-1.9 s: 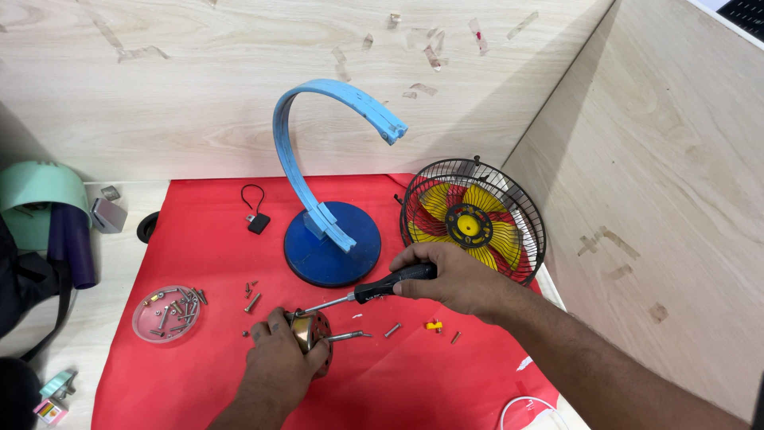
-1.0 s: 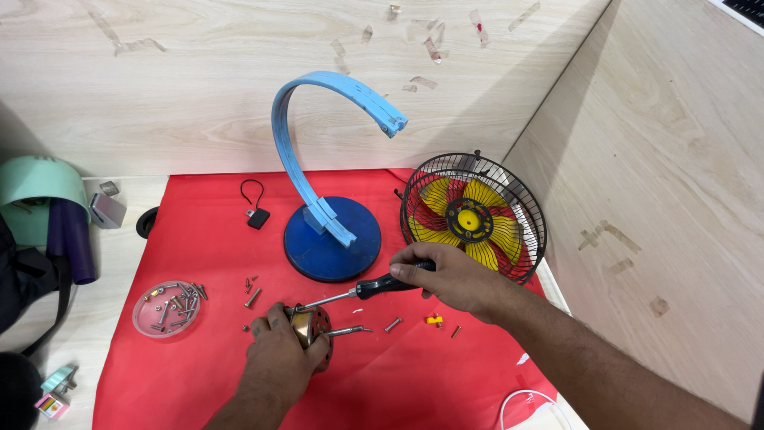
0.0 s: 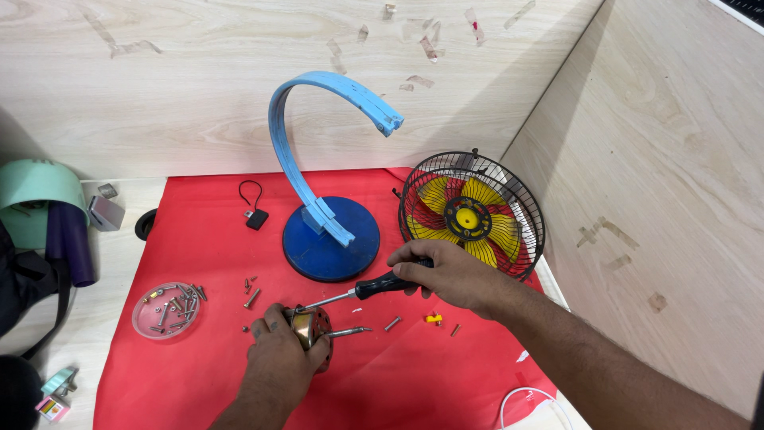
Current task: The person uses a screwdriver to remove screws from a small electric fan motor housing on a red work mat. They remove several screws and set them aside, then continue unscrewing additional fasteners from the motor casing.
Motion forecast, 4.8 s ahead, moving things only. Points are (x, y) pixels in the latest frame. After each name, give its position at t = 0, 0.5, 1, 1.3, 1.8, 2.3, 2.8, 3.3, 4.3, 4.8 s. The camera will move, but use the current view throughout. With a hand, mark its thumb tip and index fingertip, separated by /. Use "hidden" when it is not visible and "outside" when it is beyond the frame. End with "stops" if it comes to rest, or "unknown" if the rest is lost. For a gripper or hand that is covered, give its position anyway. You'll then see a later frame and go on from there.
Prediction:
left hand: (328, 344)/(273, 311) (329, 343)/(276, 311) (329, 343)/(282, 298) (329, 340)/(292, 300) (329, 337)/(290, 299) (329, 340)/(291, 301) (328, 339)/(273, 305) (328, 342)/(277, 310) (327, 341)/(273, 313) (328, 339)/(270, 302)
right hand: (396, 270)/(393, 269) (397, 277)/(391, 267) (395, 280)/(391, 266) (395, 277)/(391, 260) (395, 254)/(388, 254) (388, 279)/(388, 266) (399, 277)/(400, 271) (404, 263)/(398, 250) (395, 256)/(393, 267) (395, 277)/(393, 266)

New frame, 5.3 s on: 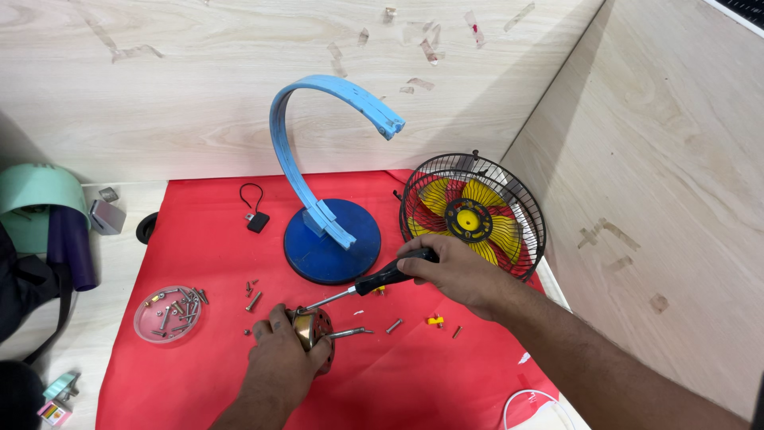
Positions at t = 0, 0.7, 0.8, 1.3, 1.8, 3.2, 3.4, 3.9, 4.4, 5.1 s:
left hand: (329, 343)/(277, 311) (331, 348)/(279, 318) (331, 348)/(279, 315) (331, 343)/(282, 304) (331, 342)/(297, 301) stops
right hand: (398, 267)/(396, 264) (401, 266)/(395, 258) (400, 268)/(393, 264) (402, 258)/(398, 241) (404, 238)/(396, 249) (408, 263)/(404, 264) (403, 245)/(398, 255) (415, 244)/(407, 267) (412, 238)/(398, 258) (422, 222)/(398, 221)

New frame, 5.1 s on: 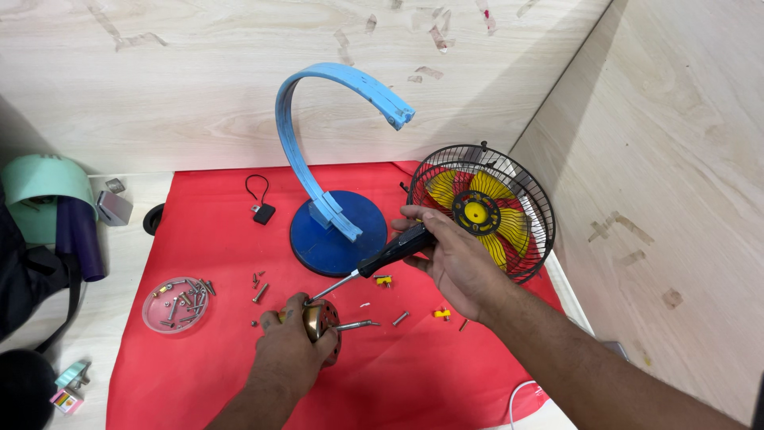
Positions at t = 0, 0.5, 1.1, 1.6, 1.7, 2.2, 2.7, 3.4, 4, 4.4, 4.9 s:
black-handled screwdriver: (370, 265) (371, 265) (383, 270) (384, 271) (383, 272) (383, 272) (383, 279) (380, 272) stops
brass-colored fan motor: (318, 326) (325, 332) (333, 343) (333, 343) (331, 343) (333, 341) (329, 340) (313, 312) stops
left hand: (336, 334)/(301, 296) (338, 333)/(312, 301) (349, 339)/(321, 312) (348, 339)/(320, 313) (350, 338)/(318, 310) (350, 334)/(312, 308) (344, 344)/(333, 325) (330, 326)/(300, 284) (333, 324)/(304, 286) (335, 329)/(303, 289) (331, 324)/(296, 286)
right hand: (430, 213)/(405, 212) (427, 222)/(408, 212) (421, 234)/(414, 225) (421, 235)/(414, 226) (421, 237)/(414, 229) (421, 237)/(416, 229) (411, 238)/(420, 262) (422, 260)/(413, 265) (418, 241)/(420, 269) (412, 254)/(407, 259) (418, 234)/(417, 269)

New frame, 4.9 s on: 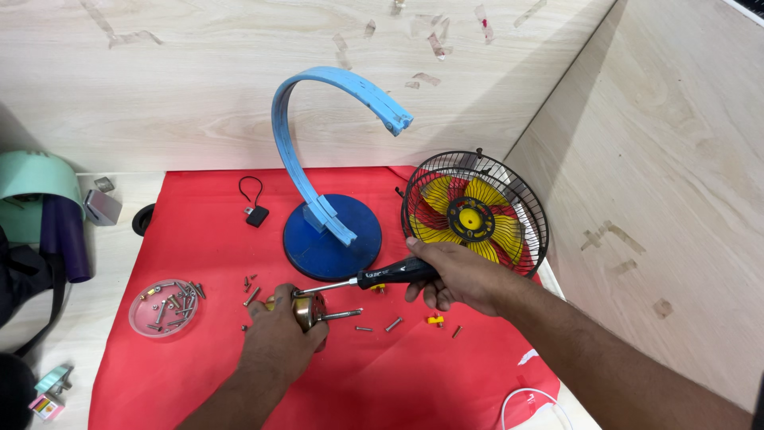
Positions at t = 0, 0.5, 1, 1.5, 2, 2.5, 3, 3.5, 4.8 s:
right hand: (412, 240)/(410, 276) (396, 250)/(385, 264) (403, 240)/(406, 272) (401, 241)/(388, 259) (393, 259)/(392, 263) (397, 249)/(395, 229) (397, 243)/(402, 270) (390, 263)/(394, 263) (393, 256)/(384, 250)

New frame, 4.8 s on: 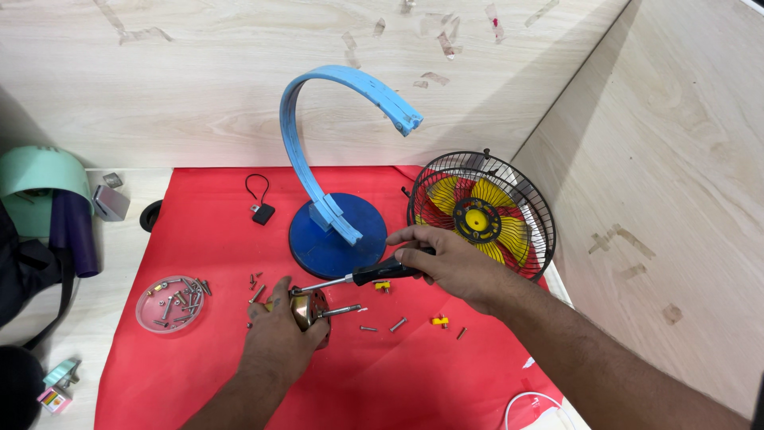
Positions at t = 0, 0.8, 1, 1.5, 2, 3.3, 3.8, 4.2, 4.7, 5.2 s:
right hand: (397, 256)/(388, 250) (391, 249)/(396, 267) (391, 258)/(391, 267) (388, 257)/(389, 264) (392, 245)/(390, 272) (399, 279)/(399, 268) (399, 255)/(395, 282) (390, 278)/(389, 265) (396, 270)/(398, 274) (401, 266)/(395, 253)

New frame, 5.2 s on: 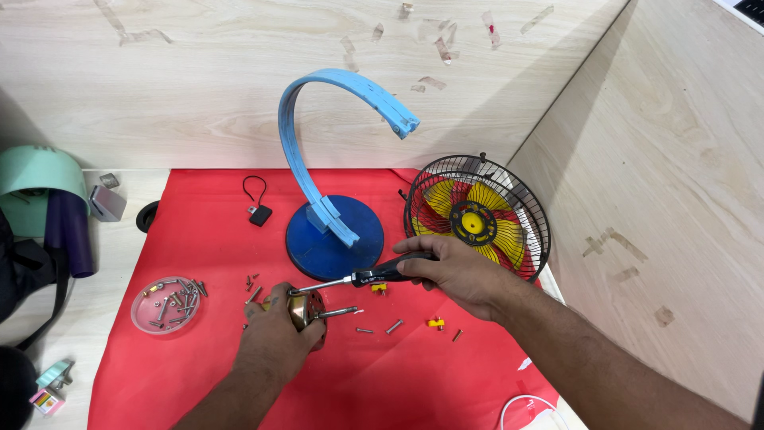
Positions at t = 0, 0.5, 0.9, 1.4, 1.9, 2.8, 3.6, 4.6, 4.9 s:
right hand: (401, 268)/(395, 255) (400, 248)/(396, 279) (395, 268)/(392, 274) (394, 277)/(391, 280) (395, 259)/(393, 277) (397, 271)/(395, 262) (394, 272)/(391, 269) (397, 251)/(395, 279) (391, 265)/(389, 273)

